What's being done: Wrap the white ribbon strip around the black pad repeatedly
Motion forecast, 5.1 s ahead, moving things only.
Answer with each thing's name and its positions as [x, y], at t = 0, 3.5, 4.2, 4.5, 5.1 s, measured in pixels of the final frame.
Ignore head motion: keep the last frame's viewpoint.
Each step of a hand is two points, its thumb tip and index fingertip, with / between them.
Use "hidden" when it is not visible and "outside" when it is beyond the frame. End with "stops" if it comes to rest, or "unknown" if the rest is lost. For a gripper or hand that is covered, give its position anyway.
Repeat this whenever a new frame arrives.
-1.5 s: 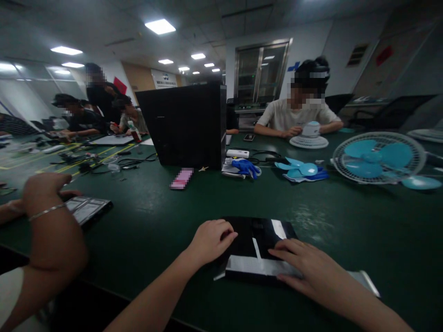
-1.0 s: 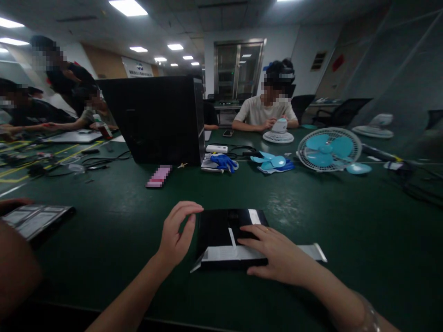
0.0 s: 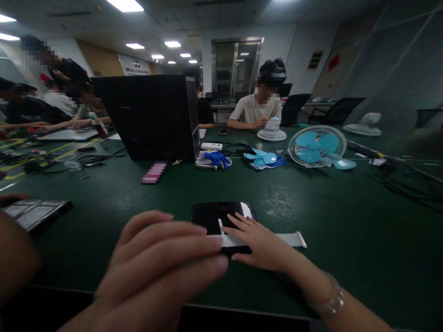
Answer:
black rectangular pad: [224, 227] [224, 227] [224, 227] [221, 222] [217, 214]
white ribbon strip: [241, 241] [253, 242] [242, 257] [238, 263] [228, 257]
left hand: [158, 293]/[173, 283] [209, 229]/[221, 233] [204, 233]/[206, 238] [202, 240]/[207, 242] [196, 235]/[196, 238]
right hand: [235, 260]/[222, 227] [273, 254]/[261, 236] unknown

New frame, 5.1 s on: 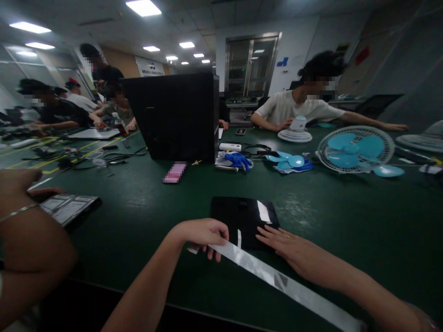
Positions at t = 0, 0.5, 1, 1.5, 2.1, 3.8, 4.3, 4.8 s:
black rectangular pad: [245, 221] [247, 222] [247, 222] [247, 222] [247, 222] hidden outside outside
white ribbon strip: [267, 273] [261, 237] [265, 233] [265, 233] [267, 233] hidden hidden hidden
left hand: [228, 244]/[227, 247] [232, 230]/[231, 234] [233, 222]/[233, 229] [228, 222]/[226, 230] [233, 229]/[223, 225] [214, 199]/[213, 200] [213, 195]/[212, 195] [222, 199]/[226, 194]
right hand: [278, 252]/[256, 236] [268, 246]/[251, 224] [267, 240]/[250, 228] stops

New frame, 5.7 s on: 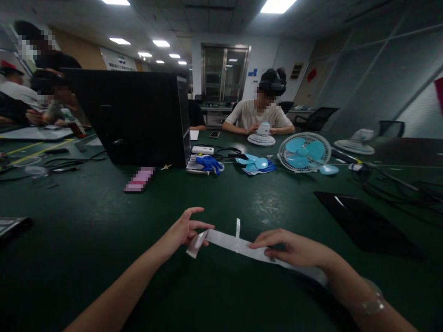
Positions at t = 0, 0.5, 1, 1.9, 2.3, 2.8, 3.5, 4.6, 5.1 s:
black rectangular pad: [361, 221] [361, 220] [299, 201] [224, 223] [224, 223] [224, 223] [224, 223] [385, 230] [387, 227]
white ribbon strip: [256, 252] [253, 270] [249, 275] [235, 242] [242, 233] [242, 235] [242, 234] [367, 223] [367, 221]
left hand: [194, 210]/[205, 212] [206, 243]/[201, 248] [204, 251]/[205, 254] [209, 239]/[206, 244] [202, 230]/[202, 231] [202, 241]/[201, 236] [189, 215]/[189, 219] [188, 215]/[188, 218] [186, 214]/[187, 216]
right hand: [266, 256]/[248, 250] [325, 207]/[338, 210] [295, 213]/[290, 204] [247, 258]/[226, 240] [253, 235]/[231, 228] [244, 243]/[229, 232] [244, 250]/[229, 226] [338, 208]/[354, 209] [351, 219]/[372, 217]

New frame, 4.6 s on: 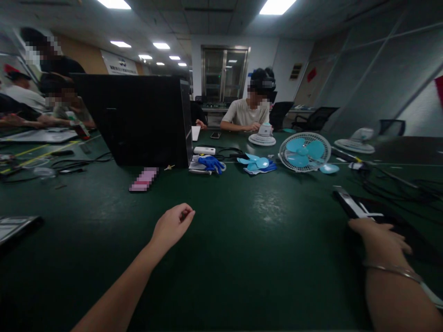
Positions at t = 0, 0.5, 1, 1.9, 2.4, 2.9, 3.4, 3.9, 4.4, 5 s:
black rectangular pad: [384, 225] [385, 221] [385, 221] [385, 221] [380, 220] [321, 205] [224, 218] [222, 227] stops
white ribbon strip: [368, 220] [369, 218] [337, 224] [255, 240] [220, 199] [190, 184] [205, 187] [230, 213] [239, 232] [242, 235]
left hand: [193, 213]/[193, 216] [192, 212]/[192, 214] [193, 211]/[192, 214] [213, 244]/[218, 246] [190, 205]/[192, 209] [176, 194]/[175, 196] [181, 198]/[179, 199] [198, 212]/[196, 215] [204, 222]/[204, 232] [203, 233]/[203, 235]
right hand: [339, 206]/[355, 207] [352, 217]/[374, 214] unknown

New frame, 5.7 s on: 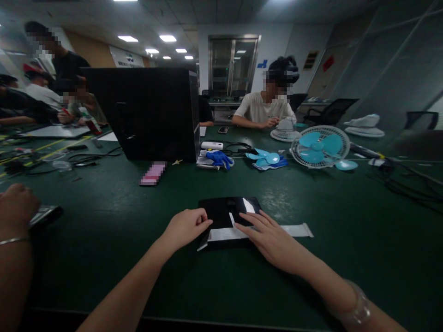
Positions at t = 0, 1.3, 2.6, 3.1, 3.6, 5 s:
black rectangular pad: [232, 221] [238, 217] hidden [395, 220] [395, 220] [372, 211]
white ribbon strip: [253, 232] [259, 230] hidden hidden [311, 214] [229, 192]
left hand: [211, 222]/[207, 226] [205, 210]/[203, 209] [205, 210]/[204, 207] [204, 209]/[204, 206] [205, 202]/[212, 204] [196, 201]/[200, 196]

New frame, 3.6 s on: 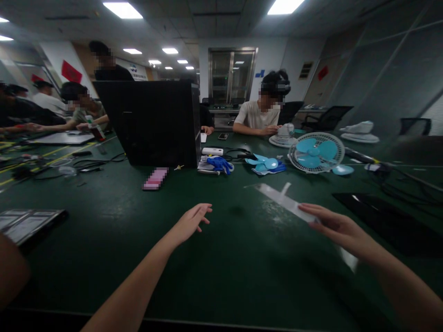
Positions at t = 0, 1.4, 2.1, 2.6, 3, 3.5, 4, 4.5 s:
black rectangular pad: [389, 221] [367, 214] [240, 214] [234, 220] stops
white ribbon strip: [307, 217] [229, 195] [228, 185] [237, 203] [248, 221] [252, 231] stops
left hand: [206, 205]/[212, 207] [197, 204]/[201, 199] [198, 199]/[201, 194] [209, 206]/[211, 204] [215, 217]/[218, 222] [213, 227]/[210, 227] [204, 209]/[201, 213] [203, 210]/[201, 212]
right hand: [315, 222]/[300, 206] [341, 213]/[335, 208] [268, 246]/[238, 230] [255, 237]/[238, 223] [251, 227]/[235, 218] [243, 237]/[233, 230] [246, 240]/[235, 219] [246, 243]/[234, 224]

